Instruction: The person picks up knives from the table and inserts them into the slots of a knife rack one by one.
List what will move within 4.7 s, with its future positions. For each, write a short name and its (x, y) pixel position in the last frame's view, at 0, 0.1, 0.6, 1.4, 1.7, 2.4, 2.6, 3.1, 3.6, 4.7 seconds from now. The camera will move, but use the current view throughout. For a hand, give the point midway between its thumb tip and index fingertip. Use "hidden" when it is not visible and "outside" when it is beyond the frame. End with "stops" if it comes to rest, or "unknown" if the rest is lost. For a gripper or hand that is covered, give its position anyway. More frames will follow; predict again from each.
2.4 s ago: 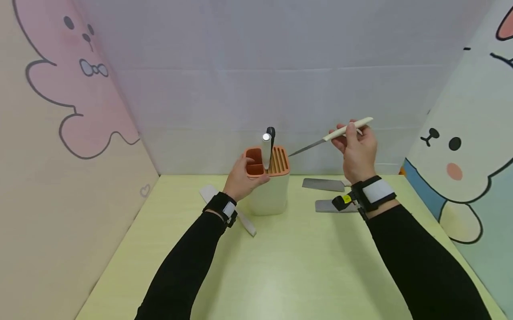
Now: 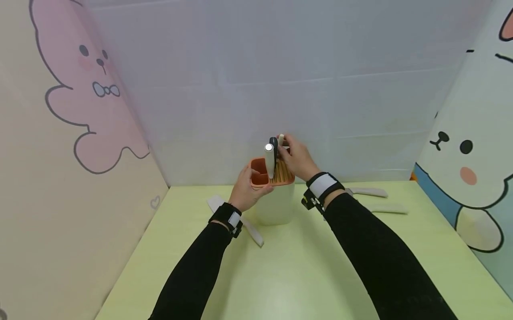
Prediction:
broad knife with cream handle: (377, 209) (377, 209) (377, 209) (377, 209) (377, 209) (377, 209) (377, 209) (377, 209) (362, 211) (354, 216)
right hand: (276, 142) (275, 143) (274, 146) (296, 146) (315, 148) (381, 172) (387, 182) (393, 199) (385, 209) (374, 216)

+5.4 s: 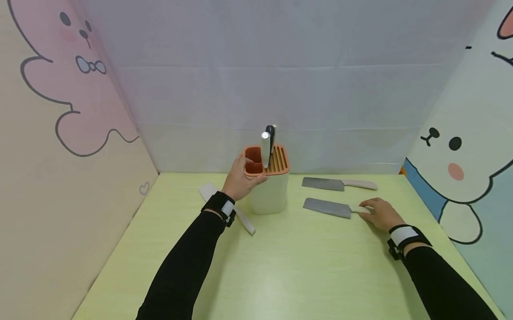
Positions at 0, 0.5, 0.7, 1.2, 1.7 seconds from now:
right hand: (359, 210) (359, 208) (359, 206) (373, 202) unknown

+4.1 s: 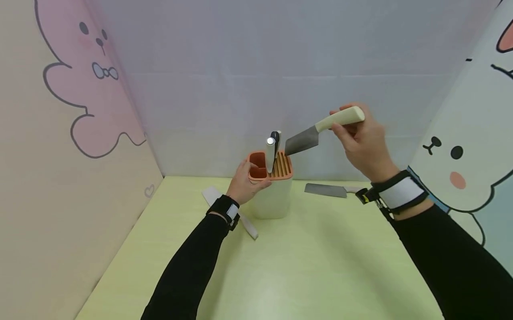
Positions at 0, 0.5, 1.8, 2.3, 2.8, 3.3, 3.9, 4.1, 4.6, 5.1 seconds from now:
broad knife with cream handle: (315, 132) (305, 135) (286, 143) (285, 146) (283, 148) (284, 151) stops
right hand: (336, 118) (319, 123) (285, 134) (281, 143) (280, 148) (280, 150) (281, 156) stops

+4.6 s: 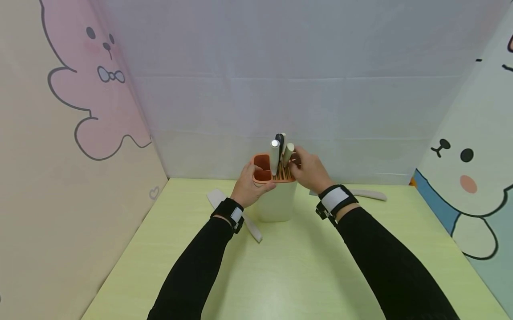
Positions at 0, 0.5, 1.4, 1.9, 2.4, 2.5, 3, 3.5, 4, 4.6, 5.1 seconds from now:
broad knife with pale pinkish handle: (363, 193) (363, 193) (363, 193) (363, 193) (363, 193) (363, 193) (347, 193) (346, 193) (344, 193) (343, 198) (343, 204)
right hand: (286, 158) (286, 160) (287, 163) (319, 159) (365, 176) (368, 180) (377, 193) (376, 197) (373, 198) (370, 209) (370, 218)

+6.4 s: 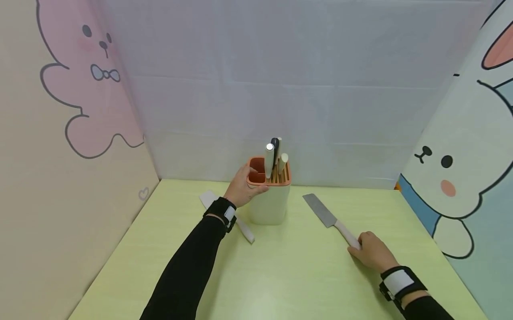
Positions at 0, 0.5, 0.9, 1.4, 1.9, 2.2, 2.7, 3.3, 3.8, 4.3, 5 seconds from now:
broad knife with pale pinkish handle: (331, 219) (331, 218) (336, 212) (349, 213) (356, 216) (356, 215) (357, 205) (361, 166) (339, 137) (312, 138) (299, 144)
right hand: (354, 248) (356, 243) (363, 228) (384, 220) (388, 219) (384, 217) (378, 202) (387, 153) (361, 123) (329, 120) (308, 126)

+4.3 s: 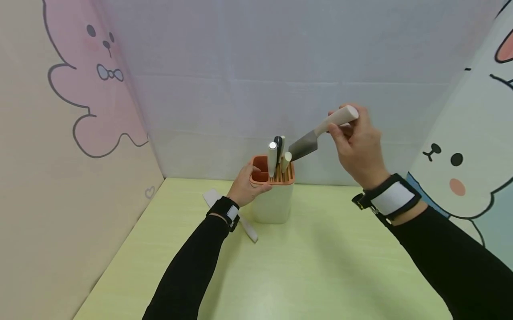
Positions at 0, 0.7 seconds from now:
broad knife with pale pinkish handle: (316, 136) (302, 143)
right hand: (333, 118) (311, 124)

